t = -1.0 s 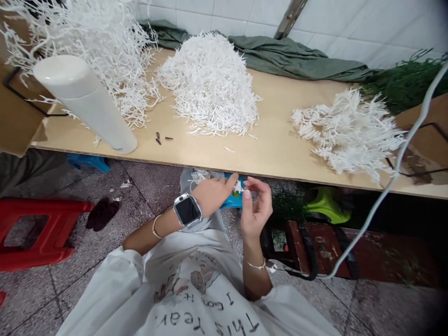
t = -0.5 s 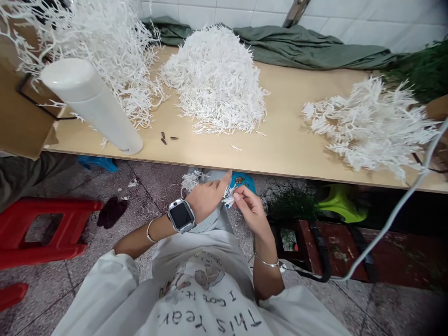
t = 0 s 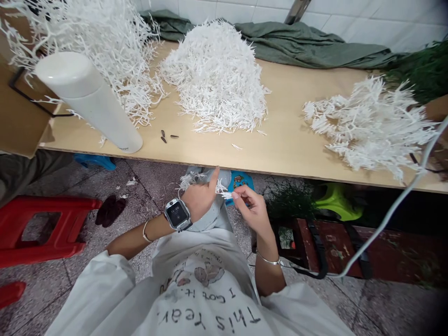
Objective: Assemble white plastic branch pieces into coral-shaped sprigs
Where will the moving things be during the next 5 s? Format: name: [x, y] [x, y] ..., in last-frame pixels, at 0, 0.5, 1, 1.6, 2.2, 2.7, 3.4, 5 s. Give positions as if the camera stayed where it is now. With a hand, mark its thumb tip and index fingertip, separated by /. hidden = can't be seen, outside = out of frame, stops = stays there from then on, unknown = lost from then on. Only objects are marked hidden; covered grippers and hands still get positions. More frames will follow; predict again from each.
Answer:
white plastic branch sprig: [221, 189] [227, 200] [209, 191] [222, 187] [259, 208] [284, 216] [253, 204] [230, 192]
left hand: [214, 192]/[216, 169] [225, 204]/[229, 176] [210, 193]/[225, 171] [233, 192]/[258, 172] [244, 205]/[276, 189] [288, 213]/[278, 208] [259, 184]/[242, 201] [241, 175]/[234, 193]
right hand: [233, 195]/[235, 201] [250, 186]/[254, 196] [227, 198]/[223, 196] [259, 195]/[258, 199] [280, 211]/[277, 217] [306, 220]/[283, 226] [276, 192]/[272, 206] [244, 181]/[240, 184]

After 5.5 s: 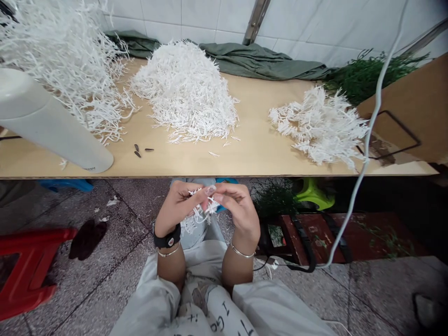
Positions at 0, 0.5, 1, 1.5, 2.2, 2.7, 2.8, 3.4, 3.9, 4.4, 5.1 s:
white plastic branch sprig: [202, 208] [201, 222] [205, 202] [201, 206] [202, 210] [206, 203] [204, 203] [201, 211] [210, 220] [199, 201] [202, 202]
left hand: [211, 192]/[203, 212] [202, 179]/[189, 209] [200, 167]/[203, 183] [210, 180]/[206, 202] [193, 170]/[185, 196] [200, 169]/[201, 188] [200, 170]/[204, 189] [201, 176]/[201, 202] [198, 176]/[194, 201] [187, 166]/[186, 186] [200, 171]/[206, 188]
right hand: [213, 196]/[211, 207] [253, 178]/[244, 206] [231, 157]/[236, 149] [217, 187]/[217, 193] [291, 198]/[277, 215] [224, 164]/[226, 151] [230, 170]/[219, 165] [213, 199]/[218, 211] [247, 209]/[254, 225] [246, 163]/[248, 166] [214, 183]/[212, 181]

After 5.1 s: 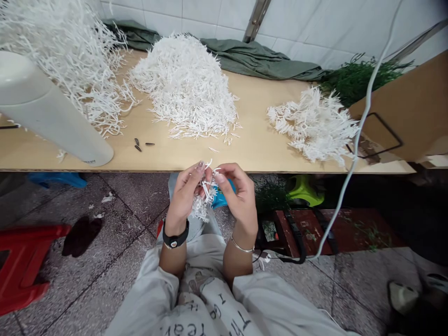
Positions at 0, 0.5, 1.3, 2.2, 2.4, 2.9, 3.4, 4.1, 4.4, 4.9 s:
white plastic branch sprig: [205, 194] [204, 201] [213, 207] [210, 195] [212, 193] [217, 189] [218, 210] [220, 200] [218, 195] [220, 192]
left hand: [204, 163]/[209, 181] [204, 167]/[194, 192] [215, 174]/[200, 196] [195, 159]/[203, 179] [201, 165]/[217, 166] [217, 176]/[225, 159] [218, 174]/[230, 184] [210, 167]/[231, 169] [208, 165]/[224, 162] [222, 174]/[233, 176]
right hand: [218, 176]/[215, 174] [219, 188]/[218, 195] [234, 186]/[237, 196] [240, 154]/[240, 153] [231, 155]/[233, 144] [220, 183]/[220, 187] [230, 196]/[227, 200] [261, 148]/[255, 161] [235, 156]/[235, 146] [222, 194]/[226, 201]

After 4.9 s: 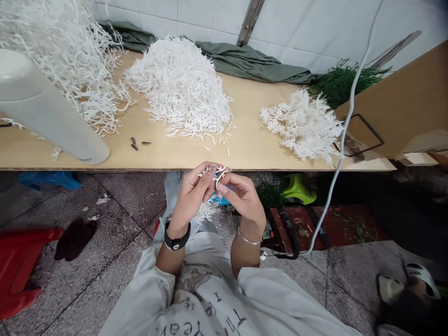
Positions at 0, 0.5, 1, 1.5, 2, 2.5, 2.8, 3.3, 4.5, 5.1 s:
white plastic branch sprig: [214, 187] [221, 197] [199, 192] [201, 185] [208, 197] [204, 206] [212, 189] [220, 182] [220, 187] [214, 179]
left hand: [215, 169]/[226, 171] [211, 165]/[223, 176] [186, 159]/[204, 161] [191, 160]/[206, 155] [198, 164]/[214, 169] [191, 164]/[208, 169] [183, 159]/[226, 152] [219, 180]/[222, 150] [223, 186]/[224, 181] [218, 175]/[211, 181]
right hand: [216, 189]/[220, 196] [237, 182]/[236, 198] [245, 155]/[239, 159] [207, 178]/[204, 176] [215, 189]/[216, 193] [269, 174]/[261, 184] [231, 150]/[237, 137] [243, 174]/[240, 175] [236, 179]/[231, 175] [209, 186]/[219, 178]

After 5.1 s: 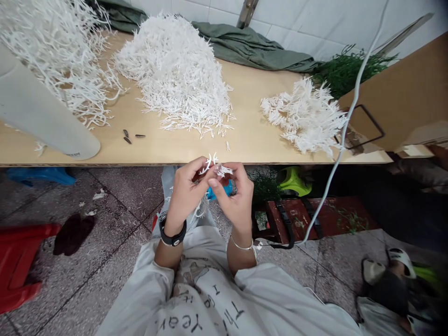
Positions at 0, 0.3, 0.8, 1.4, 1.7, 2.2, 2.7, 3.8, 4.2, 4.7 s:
white plastic branch sprig: [214, 175] [209, 181] [210, 181] [206, 203] [201, 187] [203, 176] [212, 201] [206, 192] [202, 222] [207, 198]
left hand: [218, 170]/[211, 177] [215, 165]/[208, 177] [218, 168]/[210, 179] [201, 156]/[197, 170] [197, 153]/[191, 171] [203, 154]/[196, 173] unknown
right hand: [208, 182]/[219, 174] [229, 171]/[227, 184] [221, 175]/[218, 182] [257, 176]/[249, 190] [240, 144]/[234, 147] [201, 177]/[211, 173] [225, 174]/[218, 188] [219, 165]/[218, 180] [272, 150]/[256, 172] [228, 153]/[226, 154]

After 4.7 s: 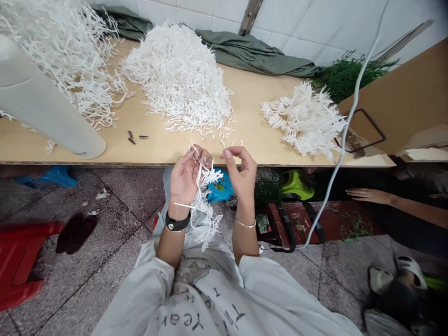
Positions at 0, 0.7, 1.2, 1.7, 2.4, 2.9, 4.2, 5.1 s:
white plastic branch sprig: [206, 196] [211, 180] [212, 178] [210, 184] [204, 193] [199, 183] [198, 181] [206, 202]
left hand: [194, 153]/[194, 159] [198, 202]/[221, 170] [213, 164]/[216, 170] [219, 170]/[216, 180] [215, 168]/[206, 179] [203, 154]/[200, 158] [200, 160]/[191, 171] [193, 157]/[189, 176]
right hand: [227, 154]/[225, 155] [233, 167]/[228, 171] [235, 163]/[219, 160] [222, 173]/[223, 177] [233, 184]/[236, 191] [235, 145]/[232, 142] [242, 148]/[244, 140] [245, 184]/[246, 197]

